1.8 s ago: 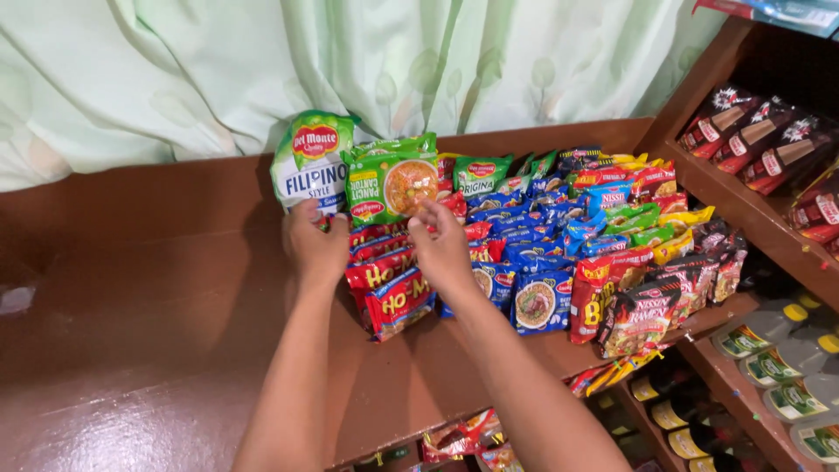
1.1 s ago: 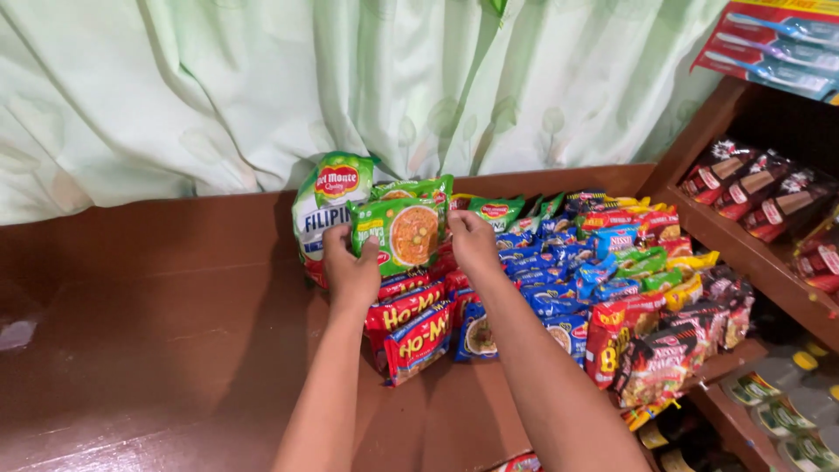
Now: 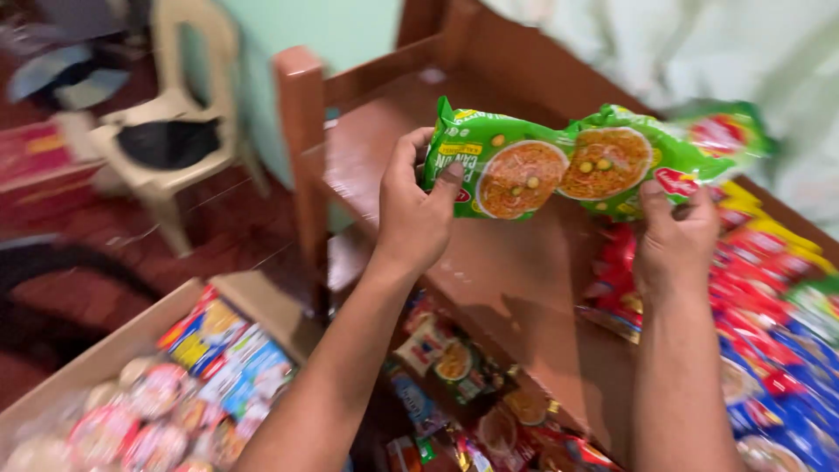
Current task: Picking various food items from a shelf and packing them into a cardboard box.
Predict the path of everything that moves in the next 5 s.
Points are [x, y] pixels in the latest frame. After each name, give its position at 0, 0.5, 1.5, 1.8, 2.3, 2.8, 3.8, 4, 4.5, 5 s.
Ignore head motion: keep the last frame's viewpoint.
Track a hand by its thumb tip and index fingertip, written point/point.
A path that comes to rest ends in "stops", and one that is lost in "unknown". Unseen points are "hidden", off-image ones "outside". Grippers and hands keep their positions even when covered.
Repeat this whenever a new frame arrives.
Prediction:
green pancit canton packet: [498, 167] [123, 294] [182, 341] [189, 342] [150, 346] hidden hidden hidden hidden hidden
green pancit canton packet: [636, 164] [273, 225] [175, 362] [174, 356] [156, 339] [130, 341] hidden hidden hidden hidden
Del Monte tomato sauce pouch: [714, 142] [714, 142] [714, 142] [714, 142] [714, 142] [714, 142] [714, 142] [714, 142] [714, 142] [699, 222]
left hand: [458, 163]/[442, 136] [80, 316]/[54, 299] [161, 353]/[152, 354] [171, 355]/[159, 356] [167, 351]/[153, 345] [171, 368]/[162, 348] [283, 275]/[284, 251] [428, 272]/[425, 241] [650, 269]/[646, 239] [650, 239]/[631, 186]
right hand: [646, 184]/[659, 168] [308, 225]/[313, 201] [211, 354]/[215, 346] [211, 348]/[215, 340] [201, 334]/[210, 325] [196, 360]/[189, 339] [331, 278]/[338, 254] [483, 296]/[488, 266] [691, 315]/[688, 293] [703, 315]/[701, 301]

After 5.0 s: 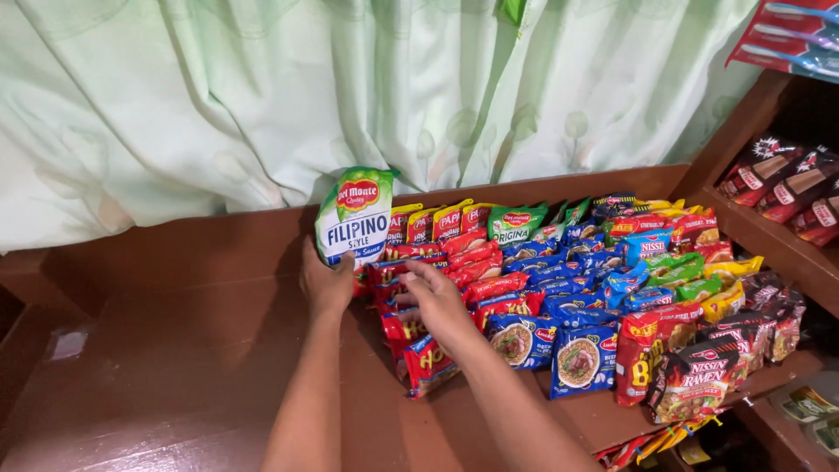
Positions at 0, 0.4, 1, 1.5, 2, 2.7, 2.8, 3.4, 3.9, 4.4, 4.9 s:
Del Monte tomato sauce pouch: [355, 226] [352, 233] [314, 295] [368, 303] [304, 354] outside outside outside outside outside outside
left hand: [349, 255]/[303, 237] [345, 265]/[321, 243] [294, 310]/[295, 300] [340, 319]/[326, 288] [301, 428]/[231, 385] outside outside outside outside outside outside
right hand: [410, 277]/[406, 263] [403, 275]/[403, 263] [348, 301]/[369, 260] [383, 322]/[401, 271] [325, 380]/[323, 328] outside outside outside outside outside outside

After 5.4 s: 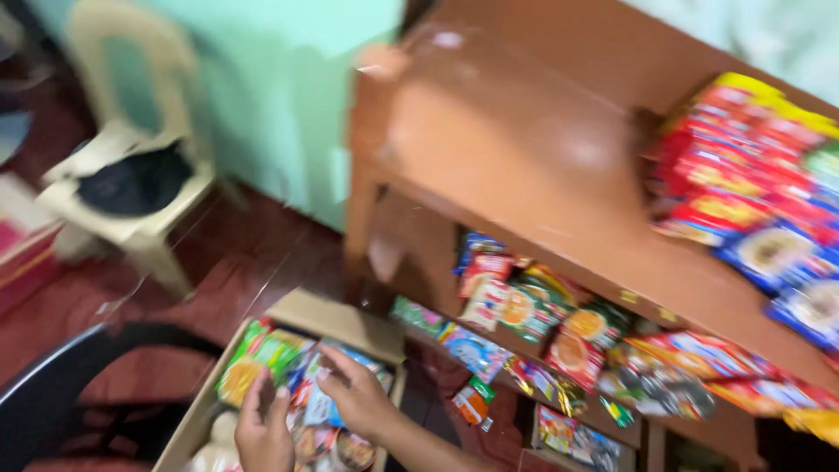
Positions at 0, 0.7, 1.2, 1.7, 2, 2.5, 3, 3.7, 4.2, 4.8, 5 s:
red Ho-Mi noodle packet: [708, 218] [708, 218] [708, 218] [729, 215] [724, 224] [730, 225] [632, 225] [283, 409] [192, 435] [202, 413] [185, 416]
blue beef noodle packet: [773, 254] [773, 254] [773, 254] [823, 265] [793, 266] [806, 268] [727, 232] [367, 324] [244, 378] [230, 380] [233, 372]
left hand: [283, 395]/[266, 374] [666, 288]/[647, 253] [792, 262]/[785, 231] [766, 238]/[755, 190] [752, 238]/[731, 187] [748, 232]/[742, 207] [648, 240]/[630, 223] [274, 447]/[244, 447] [175, 453]/[158, 454] [190, 424]/[184, 426] [180, 427]/[154, 433]
right hand: [321, 379]/[322, 349] [742, 301]/[726, 267] outside [821, 278]/outside [790, 274]/[834, 282] [813, 279]/[831, 277] [749, 246]/[752, 229] [382, 333]/[378, 312] [250, 378]/[252, 361] [235, 379]/[244, 366] [241, 373]/[250, 362]

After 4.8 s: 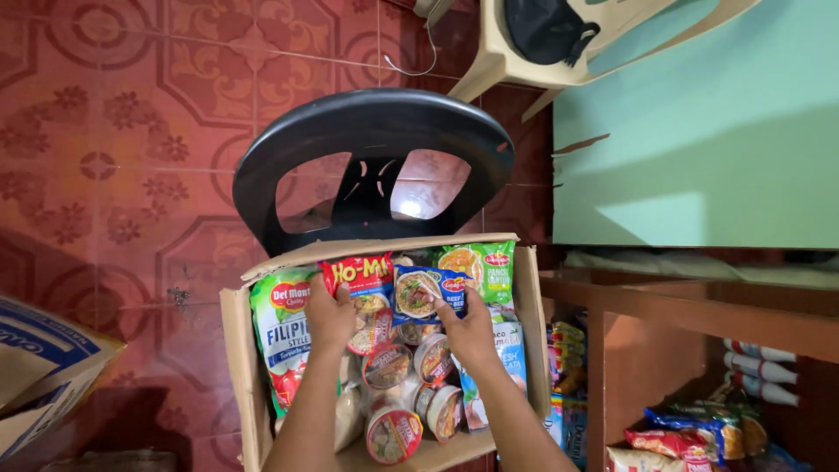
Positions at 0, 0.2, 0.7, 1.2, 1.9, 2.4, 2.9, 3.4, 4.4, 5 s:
red Ho-Mi noodle packet: [358, 282] [356, 279] [361, 290] [370, 292] [401, 379] stops
blue beef noodle packet: [431, 295] [430, 283] [422, 282] [423, 283] [459, 347] stops
left hand: [345, 285]/[333, 277] [345, 287]/[318, 269] [358, 322]/[361, 304] [385, 329]/[383, 307] [433, 345]/[420, 322] outside/[750, 417] outside outside outside outside
right hand: [439, 299]/[446, 288] [437, 292]/[445, 284] [430, 286]/[446, 272] [416, 310]/[417, 296] [489, 343]/[482, 313] outside outside outside outside outside

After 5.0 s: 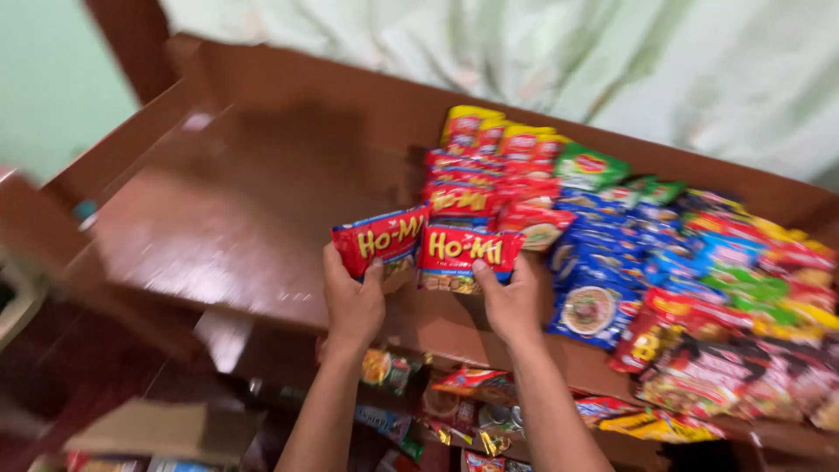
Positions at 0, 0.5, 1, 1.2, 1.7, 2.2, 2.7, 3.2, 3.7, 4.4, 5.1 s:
red Ho-Mi noodle packet: [381, 244] [68, 399] outside outside outside outside outside hidden hidden hidden hidden
red Ho-Mi noodle packet: [468, 258] [173, 342] outside outside outside outside outside outside outside stops
red Ho-Mi noodle packet: [461, 202] [461, 202] [461, 202] [461, 202] [461, 202] [461, 202] [461, 202] [461, 202] [461, 202] [461, 202] [506, 175]
red chicken noodle packet: [535, 227] [535, 227] [535, 227] [535, 227] [535, 227] [535, 227] [535, 227] [535, 227] [535, 227] [535, 227] [580, 198]
left hand: [374, 260]/[353, 238] [5, 463]/outside outside outside outside outside outside outside outside [469, 270]/[457, 244] [508, 194]/[477, 158]
right hand: [477, 263]/[484, 247] [167, 351]/[167, 326] outside outside outside outside outside outside outside [530, 249]/[531, 224] [589, 217]/[608, 205]

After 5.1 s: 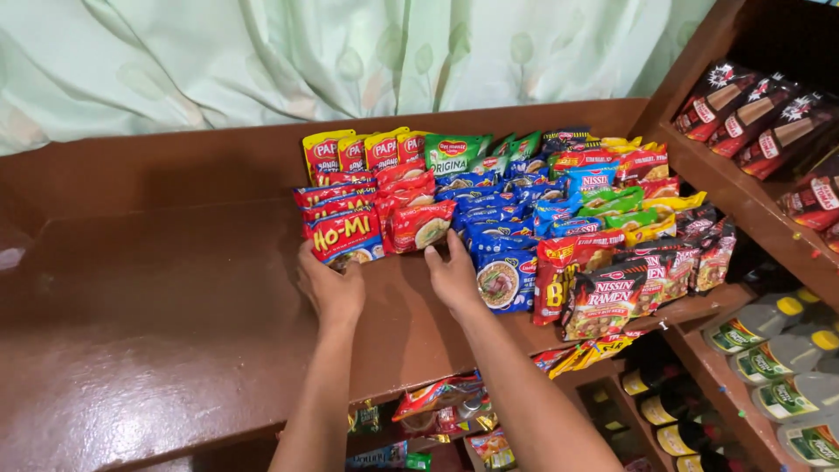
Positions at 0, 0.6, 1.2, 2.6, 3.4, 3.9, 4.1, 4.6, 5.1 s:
red Ho-Mi noodle packet: [345, 237] [349, 238] [337, 239] hidden outside outside outside outside outside
red chicken noodle packet: [422, 226] [412, 233] [408, 241] outside outside outside outside outside outside
left hand: [350, 258]/[306, 239] [358, 244]/[313, 230] [332, 244]/[303, 230] unknown
right hand: [428, 248]/[443, 228] [415, 238]/[429, 228] [415, 242]/[426, 229] outside outside outside outside outside outside

